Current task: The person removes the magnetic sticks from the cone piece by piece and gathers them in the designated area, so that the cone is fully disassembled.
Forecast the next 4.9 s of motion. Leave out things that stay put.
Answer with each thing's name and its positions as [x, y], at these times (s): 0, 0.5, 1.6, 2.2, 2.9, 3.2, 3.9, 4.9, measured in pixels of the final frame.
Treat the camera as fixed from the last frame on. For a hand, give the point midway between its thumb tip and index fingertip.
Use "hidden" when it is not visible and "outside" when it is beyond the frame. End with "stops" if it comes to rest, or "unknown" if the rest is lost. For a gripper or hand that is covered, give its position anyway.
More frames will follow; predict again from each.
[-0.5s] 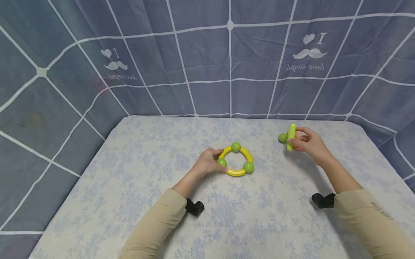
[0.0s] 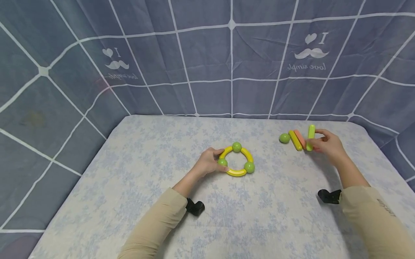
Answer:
yellow curved magnetic stick: [248, 153] [248, 153] [248, 153] [248, 153] [247, 157] [244, 157] [249, 157] [257, 163]
yellow curved magnetic stick: [226, 152] [226, 152] [226, 152] [226, 152] [222, 161] [221, 165] [216, 165] [209, 166]
green magnetic ball: [237, 147] [237, 147] [237, 147] [237, 147] [234, 149] [231, 152] [224, 151] [208, 151]
green magnetic ball: [223, 163] [223, 163] [223, 163] [223, 163] [222, 169] stops
left hand: [225, 159] [225, 159] [224, 159] [227, 149] [235, 150] [233, 155] [225, 153] [209, 152]
right hand: [309, 134] [311, 137] [309, 135] [278, 136] [238, 153] [235, 154] [240, 155] [251, 160]

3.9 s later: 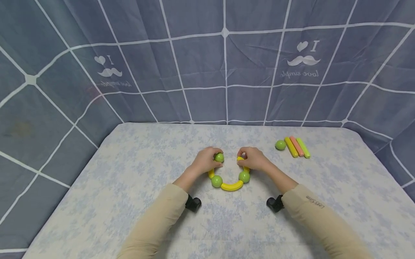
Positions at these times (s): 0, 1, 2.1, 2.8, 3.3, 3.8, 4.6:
yellow curved magnetic stick: [244, 163] [253, 170] [252, 170] [252, 170] [253, 169] [252, 166] [253, 154]
yellow curved magnetic stick: [211, 173] [204, 174] [203, 169] stops
green magnetic ball: [219, 158] [203, 158] stops
left hand: [221, 160] [204, 159] [202, 154] [246, 182] stops
right hand: [236, 161] [247, 166] [246, 168] [246, 167] [247, 167] [247, 163] [250, 153]

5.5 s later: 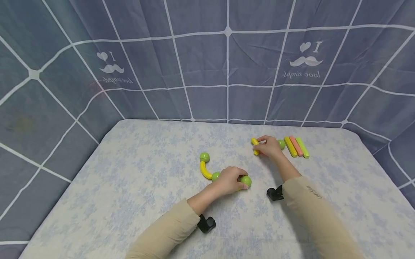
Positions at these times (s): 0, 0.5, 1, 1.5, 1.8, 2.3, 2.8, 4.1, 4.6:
green magnetic ball: [246, 181] [246, 181] [246, 180] [246, 180] [246, 180] [246, 180] [245, 179] [247, 173] [251, 167]
left hand: [247, 182] [247, 180] [245, 178] [234, 174] [230, 180] [230, 186] [230, 187] [234, 184] [234, 182]
right hand: [253, 145] [253, 145] [254, 147] [251, 154] [246, 169] [241, 178] [240, 180] [243, 175] [247, 169]

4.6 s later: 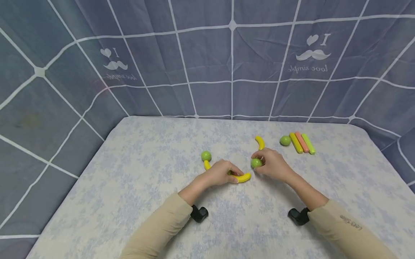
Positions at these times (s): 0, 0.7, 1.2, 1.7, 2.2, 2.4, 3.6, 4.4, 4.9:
yellow curved magnetic stick: [207, 165] [207, 165] [207, 165] [207, 165] [207, 165] [207, 165] hidden [218, 172] [220, 171]
green magnetic ball: [256, 164] [286, 153] [292, 153] [291, 151] [290, 152] [290, 152] [294, 150] stops
left hand: [239, 179] [239, 179] [238, 180] [239, 179] [239, 180] [239, 180] [225, 173] [226, 174] [229, 172]
right hand: [252, 165] [281, 153] [287, 152] [287, 149] [287, 151] [287, 151] [253, 163] [233, 181] [235, 181]

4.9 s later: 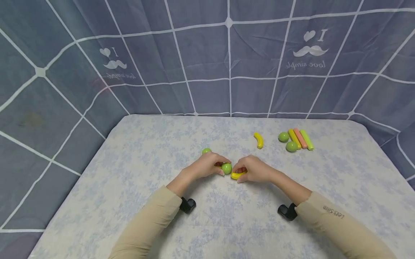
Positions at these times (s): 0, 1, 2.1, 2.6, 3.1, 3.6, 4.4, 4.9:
yellow curved magnetic stick: [239, 175] [255, 147] stops
green magnetic ball: [226, 168] [227, 168] [227, 169] [227, 169] [228, 169] [229, 169] [232, 166] [236, 166]
left hand: [227, 169] [227, 169] [227, 169] [227, 170] [226, 169] [214, 165] [216, 172] [216, 171]
right hand: [233, 178] [251, 148] [252, 144] [253, 145] [254, 144] [232, 163] [225, 171] [229, 170]

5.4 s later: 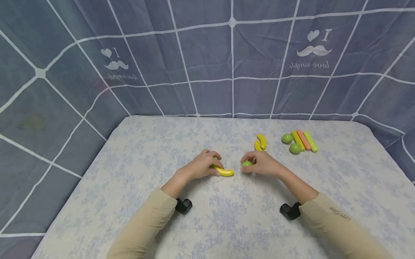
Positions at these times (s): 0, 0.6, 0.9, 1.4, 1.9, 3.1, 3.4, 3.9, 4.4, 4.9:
green magnetic ball: [246, 165] [278, 162] [287, 160] [295, 159] stops
left hand: [220, 173] [220, 173] [220, 172] [220, 172] [219, 172] [216, 154] [209, 156] [206, 161] [212, 161] [217, 158]
right hand: [240, 168] [271, 162] [281, 161] [289, 159] [292, 157] [282, 143] [245, 147] [208, 160] [212, 157] [214, 152]

